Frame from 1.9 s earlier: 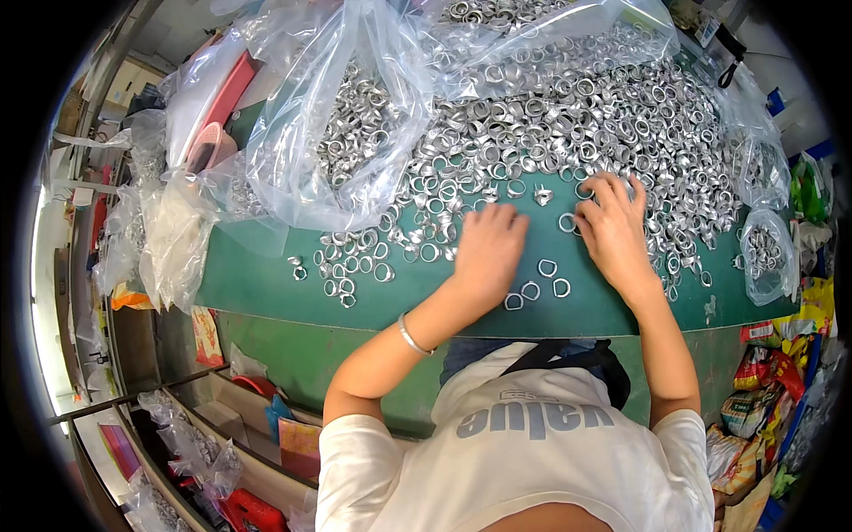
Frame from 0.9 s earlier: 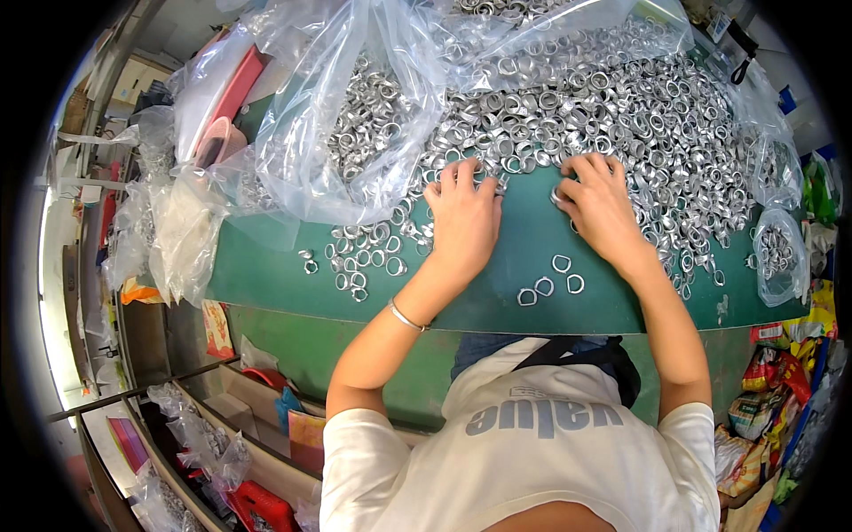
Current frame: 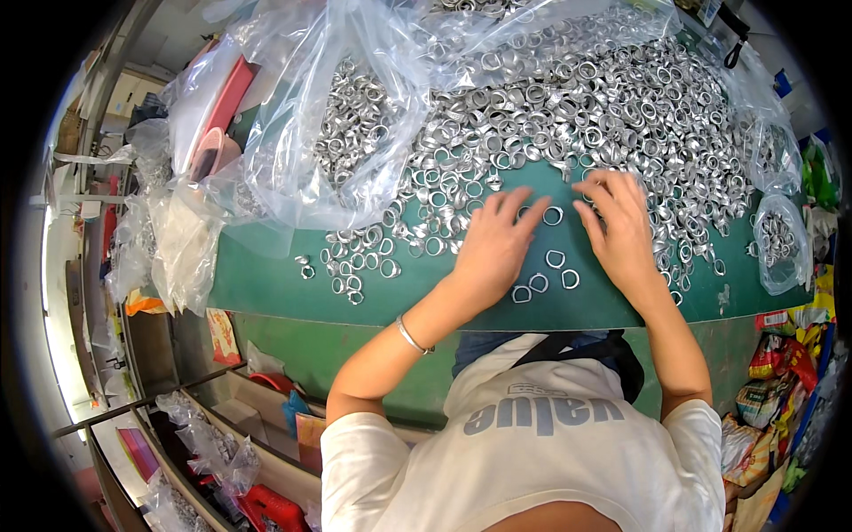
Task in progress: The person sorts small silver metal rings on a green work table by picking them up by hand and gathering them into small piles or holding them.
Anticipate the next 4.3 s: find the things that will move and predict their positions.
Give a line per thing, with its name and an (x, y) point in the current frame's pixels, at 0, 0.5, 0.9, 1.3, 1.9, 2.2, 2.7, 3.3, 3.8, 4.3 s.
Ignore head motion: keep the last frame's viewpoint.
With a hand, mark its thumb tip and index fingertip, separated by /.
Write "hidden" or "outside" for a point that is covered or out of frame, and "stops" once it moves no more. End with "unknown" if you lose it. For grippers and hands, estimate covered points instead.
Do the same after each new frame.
small cluster of silver rings: (551, 215) (540, 214) (522, 218) (527, 222) (534, 227) (525, 231) (526, 233) (522, 231) (530, 226) hidden
left hand: (526, 236)/(546, 202) (532, 233)/(548, 212) (518, 240)/(533, 218) (519, 241)/(534, 220) (535, 248)/(540, 213) (525, 248)/(528, 223) (521, 248)/(536, 224) (516, 245)/(532, 219) (519, 241)/(536, 215) unknown
right hand: (575, 213)/(578, 194) (589, 219)/(594, 188) (637, 208)/(643, 199) (594, 187)/(598, 171) (585, 207)/(587, 187) (566, 222)/(567, 198) (632, 181)/(640, 160) (657, 201)/(658, 193) (600, 232)/(597, 206) (642, 172)/(649, 157)

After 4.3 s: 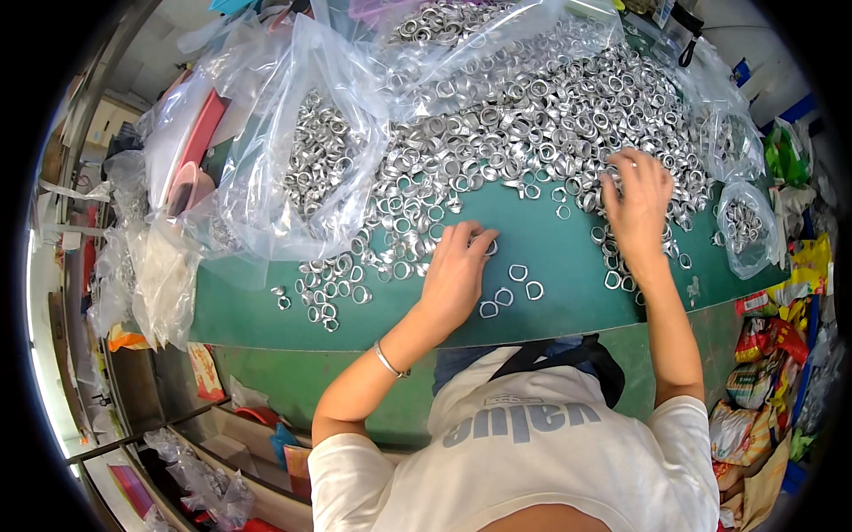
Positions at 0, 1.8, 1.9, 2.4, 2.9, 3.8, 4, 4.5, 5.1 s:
silver signet ring: hidden (543, 229) (536, 249) (488, 261) (423, 309) (270, 289) stops
right hand: (601, 181)/(606, 166) (542, 237)/(529, 237) (531, 253)/(519, 250) (498, 273)/(481, 253) (502, 284)/(487, 272) (544, 264)/(538, 242) (543, 294)/(531, 262) (569, 276)/(571, 247) (633, 240)/(643, 212)

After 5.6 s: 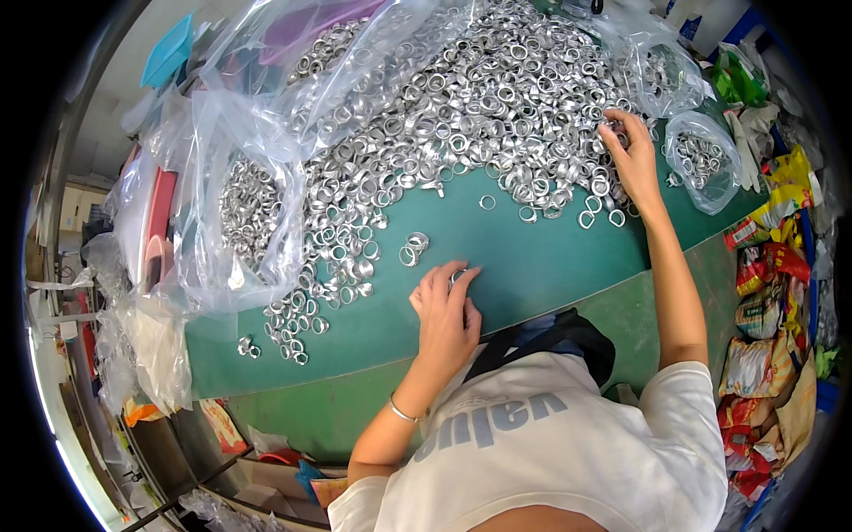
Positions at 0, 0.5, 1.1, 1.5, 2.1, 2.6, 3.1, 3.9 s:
handful of angular silver rings: (457, 278) (480, 276) (520, 267) (489, 275) (538, 256) (534, 264) (520, 272) (487, 299)
left hand: (468, 305)/(475, 269) (490, 295)/(498, 270) (532, 288)/(533, 250) (539, 281)/(550, 252) (537, 279)/(543, 247) (516, 269)/(524, 237) (487, 236)/(488, 219) (487, 314)/(527, 318)
right hand: (601, 129)/(605, 119) (584, 242)/(588, 233) (565, 259)/(573, 229) (567, 271)/(579, 236) (564, 273)/(570, 240) (555, 287)/(558, 249) (543, 286)/(544, 246) (493, 337)/(472, 304)

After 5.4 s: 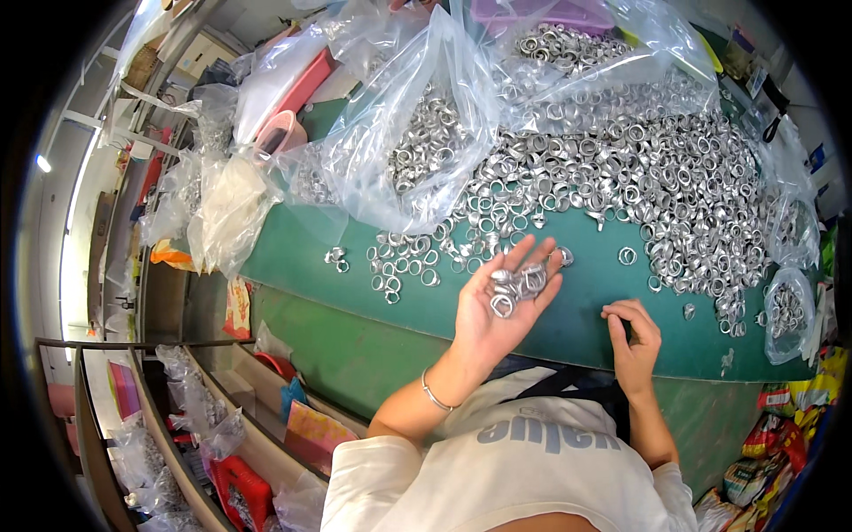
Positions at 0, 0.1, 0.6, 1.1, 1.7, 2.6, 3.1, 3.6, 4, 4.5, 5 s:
handful of angular silver rings: (516, 287) (519, 267) (557, 257) (602, 297) (670, 308) (768, 329) (779, 326) hidden hidden hidden hidden
loose bunch of silver rings: hidden hidden hidden hidden hidden hidden hidden (667, 271) (656, 262) (613, 263) hidden
left hand: (501, 254)/(531, 237) (505, 237)/(533, 219) (543, 226)/(565, 206) (598, 267)/(617, 251) (593, 302)/(586, 242) (585, 293)/(594, 259) (586, 297)/(597, 265) (608, 293)/(624, 254) (636, 276)/(665, 237) (598, 268)/(611, 236) (590, 254)/(595, 240)
right hand: (610, 316)/(606, 312) (608, 317)/(604, 312) (606, 317)/(602, 312) (625, 285)/(616, 258) (689, 292)/(680, 275) (777, 331)/(781, 304) (785, 330)/(779, 300) (754, 292)/(749, 265) (639, 278)/(672, 244) (628, 280)/(634, 258) (694, 251)/(708, 236)

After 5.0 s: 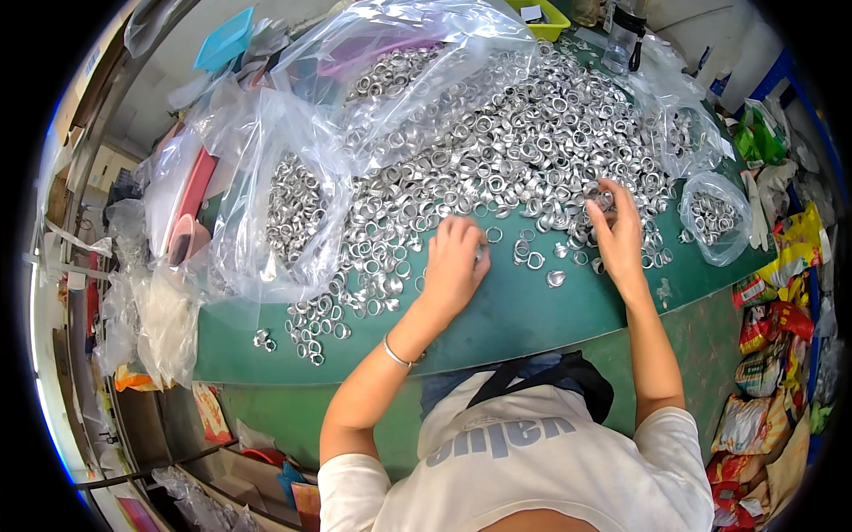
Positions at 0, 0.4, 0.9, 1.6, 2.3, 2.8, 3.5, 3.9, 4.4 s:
left hand: (482, 253)/(480, 239) (404, 224)/(403, 199) (396, 240)/(401, 201) (427, 287)/(439, 265) (424, 280)/(416, 256) (426, 282)/(417, 256) (445, 288)/(445, 262) (453, 306)/(459, 290) (459, 321)/(461, 284)
right hand: (585, 207)/(595, 187) (530, 271)/(529, 251) (502, 256)/(495, 232) (518, 262)/(512, 248) (511, 237)/(503, 215) (492, 250)/(490, 241) (508, 266)/(496, 242) (488, 258)/(476, 238) (476, 297)/(464, 272)

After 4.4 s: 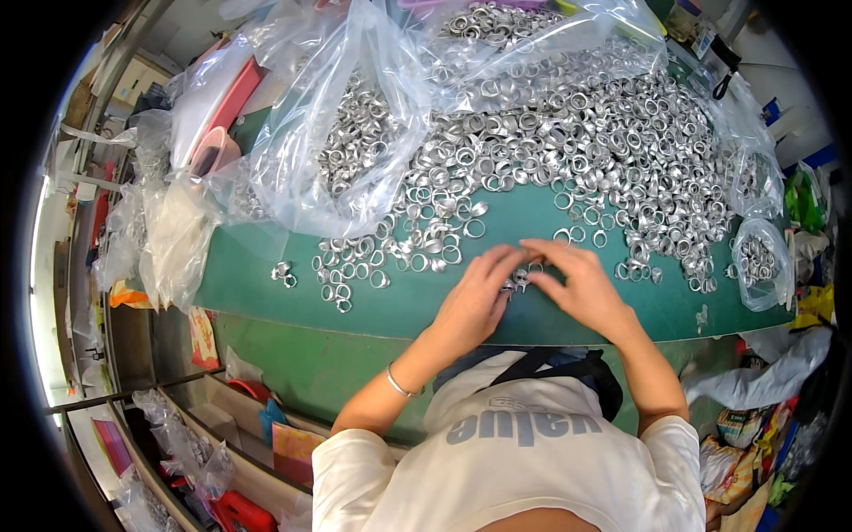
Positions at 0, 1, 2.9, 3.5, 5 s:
left hand: (508, 294)/(521, 257) (486, 269)/(494, 259) (528, 271)/(530, 251) (517, 266)/(519, 251) (512, 280)/(513, 261)
right hand: (533, 274)/(527, 245) (572, 277)/(576, 261) (594, 258)/(602, 235) (565, 280)/(565, 242) (589, 277)/(591, 262)

